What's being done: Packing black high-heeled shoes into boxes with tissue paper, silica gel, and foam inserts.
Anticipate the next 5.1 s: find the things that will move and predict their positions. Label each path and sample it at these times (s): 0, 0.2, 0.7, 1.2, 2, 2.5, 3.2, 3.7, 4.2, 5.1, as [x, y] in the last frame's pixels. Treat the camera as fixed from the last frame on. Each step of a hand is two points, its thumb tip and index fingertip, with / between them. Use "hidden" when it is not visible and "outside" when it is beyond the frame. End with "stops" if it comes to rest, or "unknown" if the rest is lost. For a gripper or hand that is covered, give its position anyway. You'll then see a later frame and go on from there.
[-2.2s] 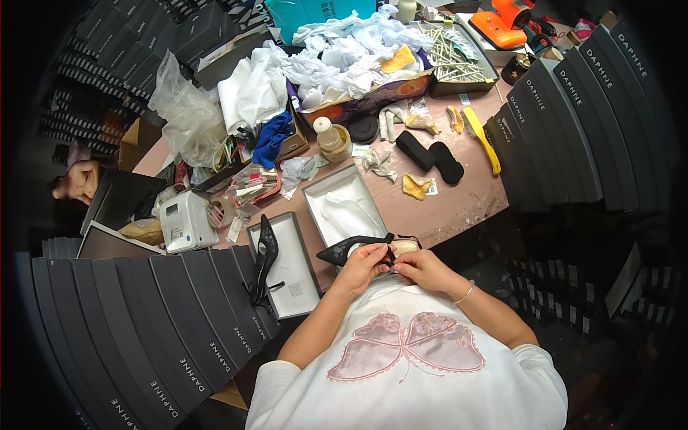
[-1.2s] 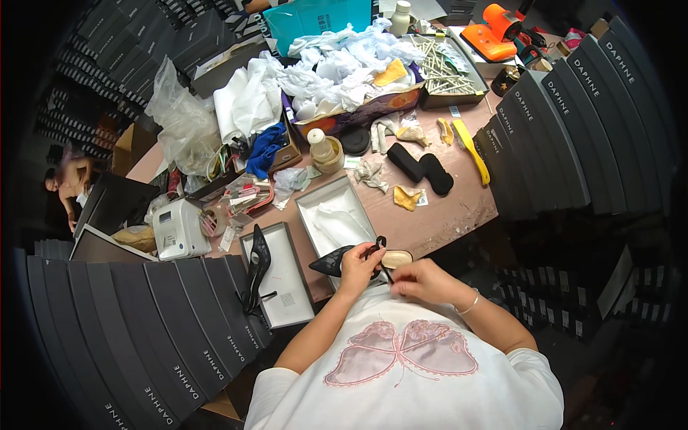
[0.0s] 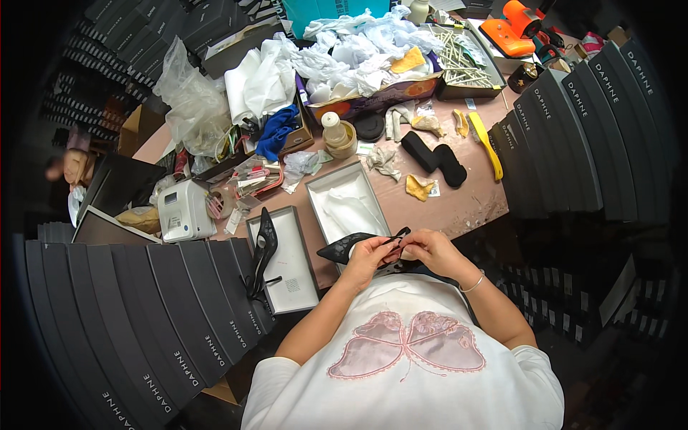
left hand: [392, 244]/[396, 240] [391, 243]/[396, 243] [396, 249]/[400, 245] [390, 239]/[392, 238] [392, 243]/[398, 241] [391, 243]/[393, 241] [385, 241]/[387, 237] stops
right hand: [409, 249]/[405, 244] [406, 244]/[404, 241] [402, 245]/[403, 244] [415, 273]/[415, 267] [394, 234]/[401, 233] [398, 246]/[396, 236] [399, 257]/[398, 250] [396, 250]/[399, 251] [391, 246]/[388, 246] [398, 238]/[397, 225]

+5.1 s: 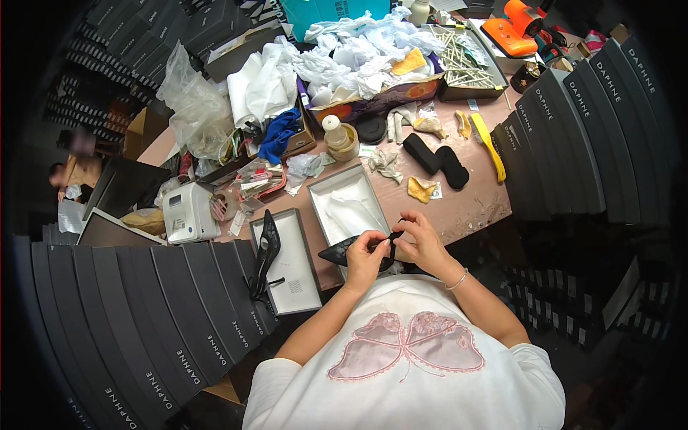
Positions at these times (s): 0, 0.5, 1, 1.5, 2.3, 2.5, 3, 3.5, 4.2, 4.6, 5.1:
left hand: [386, 241]/[384, 237] [383, 242]/[386, 234] [389, 243]/[393, 236] [390, 245]/[392, 240] [391, 244]/[390, 235] [391, 242]/[390, 233] [387, 245]/[389, 238] [388, 247]/[388, 230] [397, 247]/[394, 235] [395, 246]/[396, 240] [402, 252]/[401, 239]
right hand: [399, 241]/[398, 227] [396, 243]/[401, 232] [397, 242]/[401, 238] [398, 241]/[401, 243] [397, 243]/[398, 243] [398, 241]/[398, 240] [396, 247]/[394, 238] [403, 240]/[405, 238] [408, 237]/[406, 233] [407, 225]/[412, 230] [415, 231]/[414, 245]

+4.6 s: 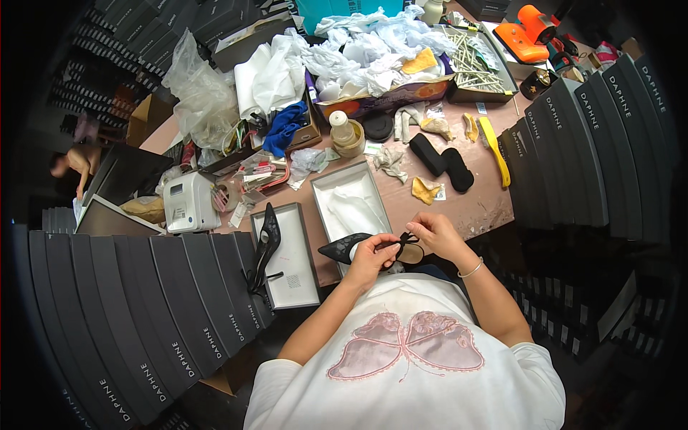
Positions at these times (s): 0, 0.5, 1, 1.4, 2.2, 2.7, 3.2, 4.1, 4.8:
left hand: [396, 246]/[398, 240] [403, 252]/[403, 240] [403, 254]/[403, 243] [404, 255]/[404, 244] [403, 255]/[400, 246] [404, 255]/[404, 249] [409, 257]/[409, 242] [403, 256]/[397, 243] [400, 255]/[400, 247]
right hand: [410, 226]/[414, 231] [418, 232]/[416, 247] [422, 237]/[419, 251] [425, 231]/[424, 247] [422, 247]/[422, 246] [414, 253]/[417, 249] [413, 249]/[411, 258] [413, 247]/[411, 254] [417, 257]/[419, 265]

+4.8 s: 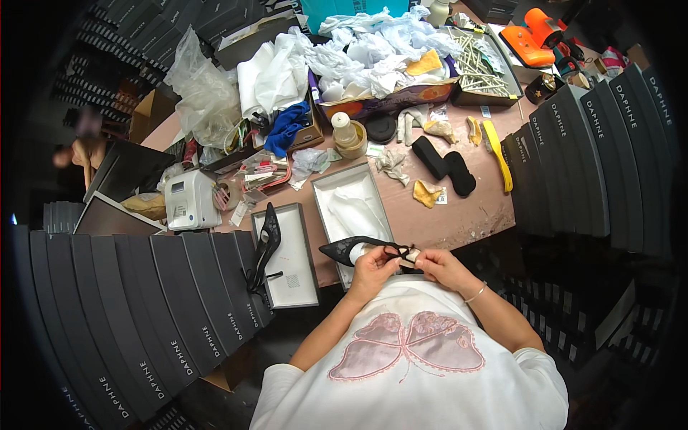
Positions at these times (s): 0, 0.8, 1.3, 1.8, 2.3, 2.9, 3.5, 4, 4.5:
left hand: [399, 257]/[399, 249] [393, 255]/[394, 247] [389, 254]/[396, 248] [388, 262]/[389, 259] [395, 264]/[396, 261] [400, 261]/[397, 253] stops
right hand: [416, 259]/[418, 267] [408, 238]/[409, 241] [412, 231]/[412, 234] [411, 238]/[411, 243] [413, 234]/[411, 238] [409, 257]/[412, 247] [406, 257]/[407, 248] [404, 263]/[408, 262] [402, 264]/[407, 262]

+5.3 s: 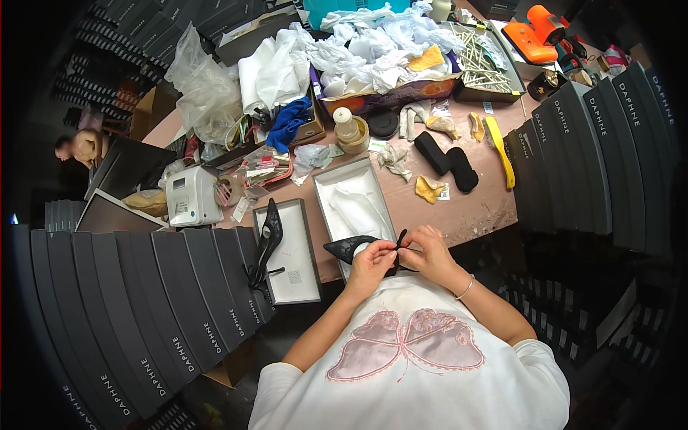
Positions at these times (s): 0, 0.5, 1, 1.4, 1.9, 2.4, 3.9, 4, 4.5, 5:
left hand: [393, 255]/[394, 246] [392, 251]/[390, 249] [393, 252]/[391, 250] [381, 241]/[381, 239] [377, 242]/[376, 241] [367, 240]/[374, 244] [383, 245]/[383, 239] [384, 246]/[384, 240] [386, 248]/[386, 243] [375, 240]/[373, 237]
right hand: [404, 252]/[409, 243] [405, 244]/[404, 243] [400, 247]/[398, 245] [398, 239]/[392, 234] [446, 193]/[443, 192] [447, 214]/[444, 190] [385, 235]/[384, 234] [386, 235]/[386, 234] [387, 235]/[393, 227] [395, 259]/[393, 249]

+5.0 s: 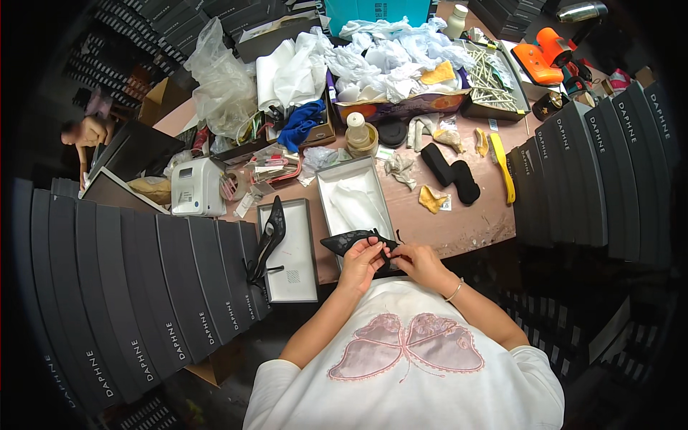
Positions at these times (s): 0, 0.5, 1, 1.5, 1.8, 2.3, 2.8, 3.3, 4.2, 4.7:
left hand: [377, 244]/[376, 241] [377, 245]/[377, 241] [382, 244]/[380, 240] [388, 250]/[389, 245] [389, 253]/[390, 247] [393, 255]/[392, 248] [389, 252]/[390, 246] [388, 275]/[396, 269] [396, 271]/[401, 264] [392, 268]/[396, 260]
right hand: [396, 263]/[395, 253] [387, 270]/[385, 263] [384, 272]/[386, 265] [394, 244]/[395, 239] [396, 242]/[395, 232] [395, 250]/[393, 244] [394, 258]/[391, 253] [404, 265]/[401, 263] stops

